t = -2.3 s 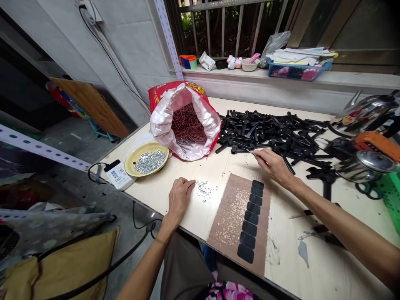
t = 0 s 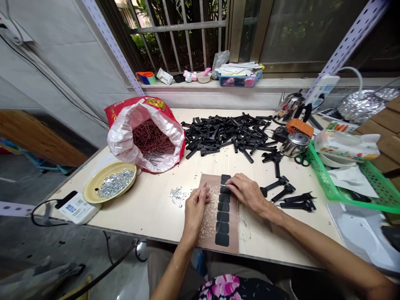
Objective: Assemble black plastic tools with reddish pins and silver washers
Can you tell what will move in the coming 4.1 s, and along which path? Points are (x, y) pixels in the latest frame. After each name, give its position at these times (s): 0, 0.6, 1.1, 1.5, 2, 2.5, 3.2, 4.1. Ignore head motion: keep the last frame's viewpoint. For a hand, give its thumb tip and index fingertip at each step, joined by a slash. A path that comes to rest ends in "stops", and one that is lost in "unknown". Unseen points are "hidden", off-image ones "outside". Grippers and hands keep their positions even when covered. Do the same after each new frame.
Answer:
thin reddish pin: (219, 185) (221, 220) (230, 205) hidden hidden hidden hidden hidden
black plastic tool handle: (246, 155) (246, 155) (246, 155) (245, 151) (230, 164) (202, 166) (204, 166) (207, 165)
black plastic tool handle: hidden hidden hidden hidden (232, 144) (234, 143) (210, 164) (213, 164)
left hand: (207, 190)/(209, 185) (208, 201)/(209, 187) (207, 201)/(208, 187) (205, 200)/(207, 186) (201, 178)/(202, 175) (214, 163)/(213, 165) (217, 167)/(214, 166) (218, 167)/(216, 165)
right hand: (228, 184)/(226, 186) (230, 200)/(225, 204) (237, 206)/(237, 209) (248, 156)/(249, 158) (227, 160)/(229, 156) (232, 149)/(232, 147) (291, 203)/(270, 182) (266, 191)/(266, 191)

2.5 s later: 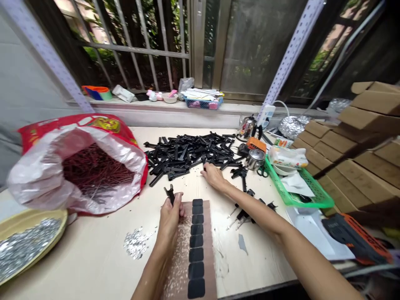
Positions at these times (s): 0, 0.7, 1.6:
black plastic tool handle: (171, 197) (175, 196) (178, 195)
black plastic tool handle: (204, 165) (178, 195) (182, 194)
black plastic tool with pin: (242, 213) (255, 215) hidden
right hand: (203, 171)/(203, 169) (262, 220)/(241, 201) (240, 212)/(239, 212)

